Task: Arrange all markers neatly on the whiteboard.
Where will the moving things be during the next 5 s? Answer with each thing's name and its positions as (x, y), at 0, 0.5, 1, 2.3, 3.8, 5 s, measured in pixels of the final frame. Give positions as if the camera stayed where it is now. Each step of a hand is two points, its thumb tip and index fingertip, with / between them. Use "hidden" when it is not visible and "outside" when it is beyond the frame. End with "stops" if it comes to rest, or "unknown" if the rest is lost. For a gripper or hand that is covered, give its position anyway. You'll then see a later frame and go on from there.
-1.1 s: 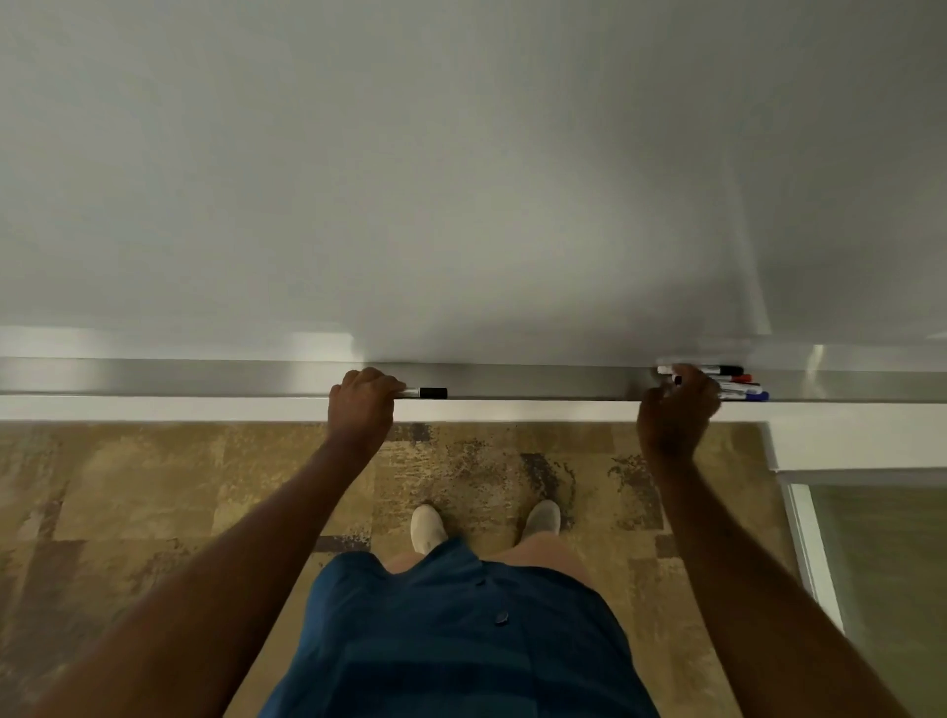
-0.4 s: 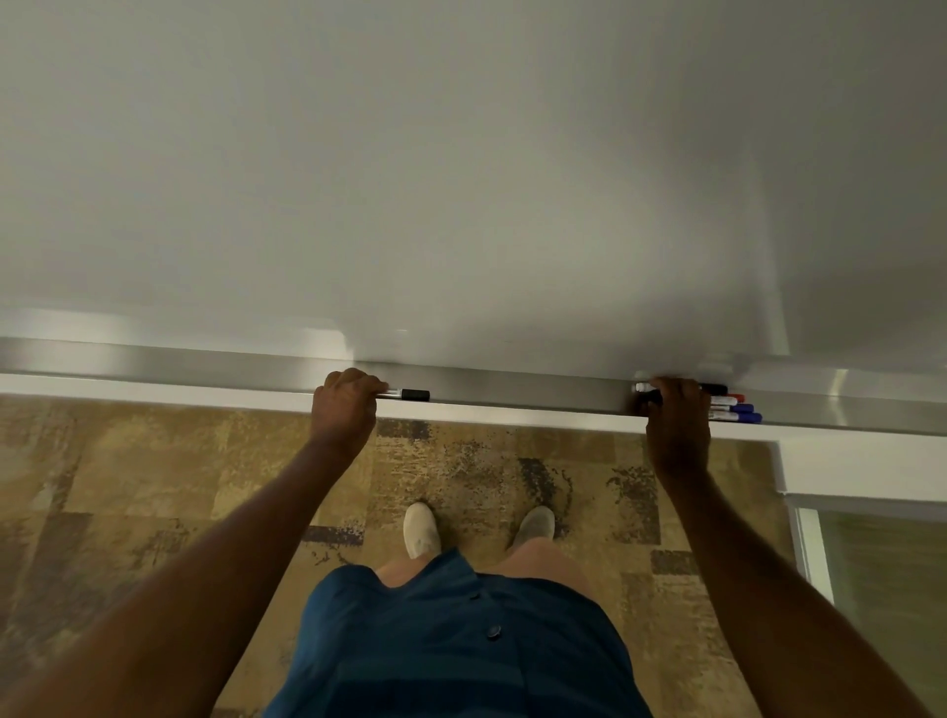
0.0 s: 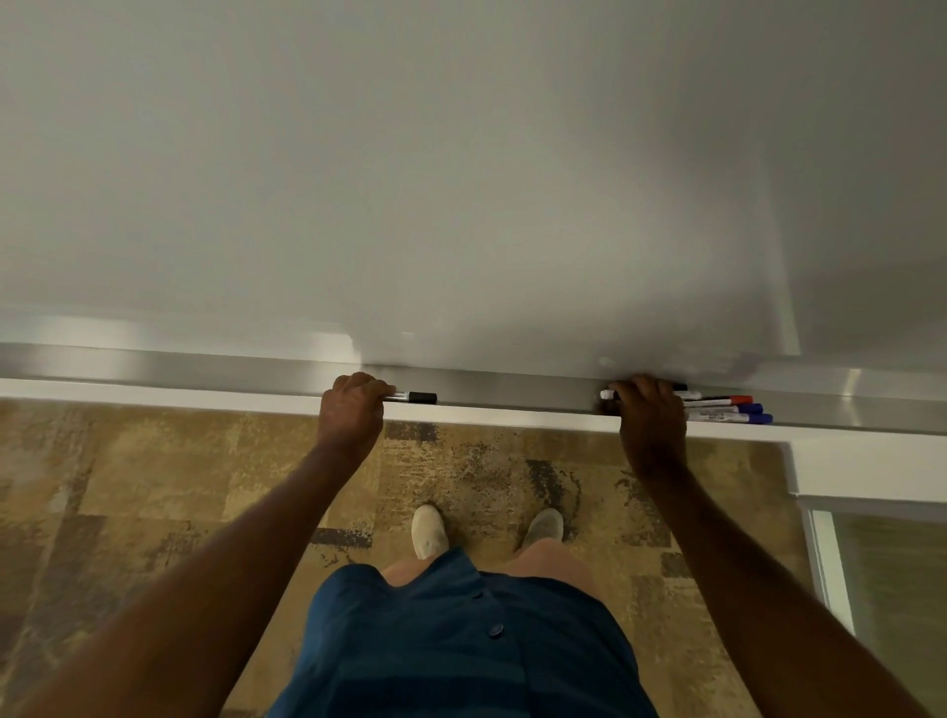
black-capped marker: (397, 397) (384, 396) (367, 394) (376, 397) stops
black-capped marker: (644, 391) (427, 384) (363, 384) (376, 388) (387, 383) (382, 383)
black-capped marker: hidden (450, 373) (379, 369) (377, 378) (387, 371) (382, 371)
bunch of red and blue markers: (721, 409) (721, 409) (721, 409) (721, 409) (719, 409) (467, 391)
left hand: (369, 399)/(388, 389) (368, 395)/(382, 384) (352, 395)/(362, 372) (360, 408)/(373, 379) (364, 405)/(382, 372) (362, 402)/(384, 372)
right hand: (627, 402)/(618, 385) (421, 390)/(412, 378) (389, 375)/(389, 358) (423, 393)/(418, 371) (729, 431)/(726, 398) (472, 407)/(464, 385)

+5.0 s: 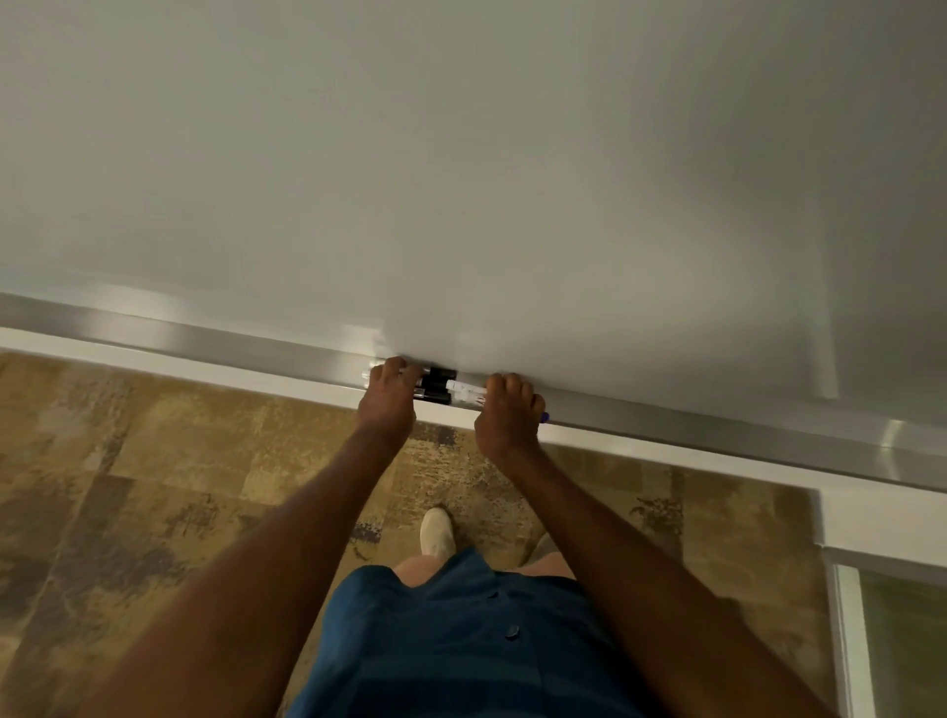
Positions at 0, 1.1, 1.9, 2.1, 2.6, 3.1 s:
black-capped marker: (413, 392) (385, 391) (305, 377) (300, 375) (299, 381) (285, 399)
black-capped marker: (414, 382) (384, 379) (305, 367) (299, 365) (296, 371) (284, 390)
black-capped marker: (416, 370) (386, 369) (307, 358) (300, 356) (295, 362) (287, 381)
bunch of red and blue markers: (494, 400) (470, 394) (390, 380) (384, 378) (386, 380) (375, 401)
left hand: (393, 399)/(416, 372) (356, 386)/(359, 356) (275, 364)/(286, 351) (270, 361)/(280, 350) (294, 371)/(284, 355) (334, 425)/(301, 379)
right hand: (498, 415)/(492, 393) (524, 400)/(528, 387) (435, 399)/(428, 375) (425, 401)/(423, 374) (425, 396)/(431, 377) (434, 458)/(464, 413)

